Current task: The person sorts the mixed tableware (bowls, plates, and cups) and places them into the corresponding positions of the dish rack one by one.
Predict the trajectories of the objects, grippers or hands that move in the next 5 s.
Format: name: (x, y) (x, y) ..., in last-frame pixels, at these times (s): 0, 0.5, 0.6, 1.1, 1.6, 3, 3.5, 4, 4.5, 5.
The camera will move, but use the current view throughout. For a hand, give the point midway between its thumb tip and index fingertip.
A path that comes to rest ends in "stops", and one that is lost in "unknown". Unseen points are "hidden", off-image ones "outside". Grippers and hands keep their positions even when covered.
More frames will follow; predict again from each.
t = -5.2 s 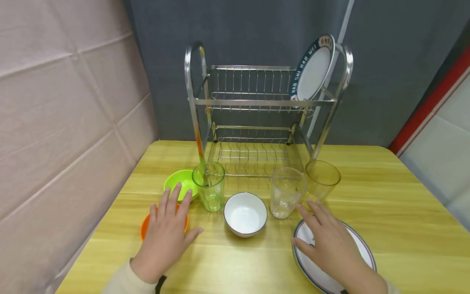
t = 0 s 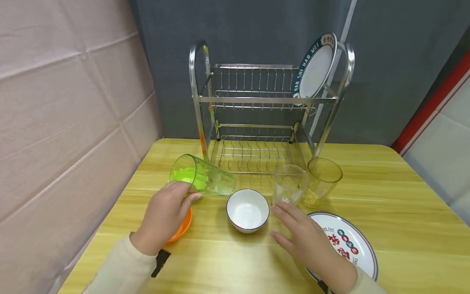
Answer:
green translucent cup: (203, 176) (216, 177) (220, 176) (225, 173) (228, 172) (231, 171) (229, 170) (228, 167) (232, 161) (232, 156)
left hand: (196, 201) (203, 197) (205, 196) (205, 191) (207, 189) (215, 193) (212, 192) (211, 189) (209, 191) (207, 200)
right hand: (272, 223) (265, 216) (264, 214) (255, 200) (247, 188) (248, 162) (244, 160) (242, 157) (244, 152) (246, 146)

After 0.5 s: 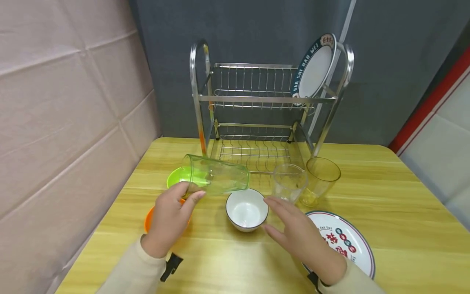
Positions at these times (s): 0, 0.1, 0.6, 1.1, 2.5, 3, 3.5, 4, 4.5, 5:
green translucent cup: (215, 176) (219, 175) (224, 172) (227, 171) (231, 170) (228, 169) (227, 166) (231, 160) (232, 155) (232, 149)
left hand: (202, 196) (204, 194) (205, 189) (206, 188) (215, 191) (211, 190) (210, 187) (209, 190) (207, 199) (205, 203)
right hand: (264, 214) (263, 212) (254, 199) (246, 187) (248, 161) (243, 159) (242, 156) (244, 151) (245, 145) (241, 139)

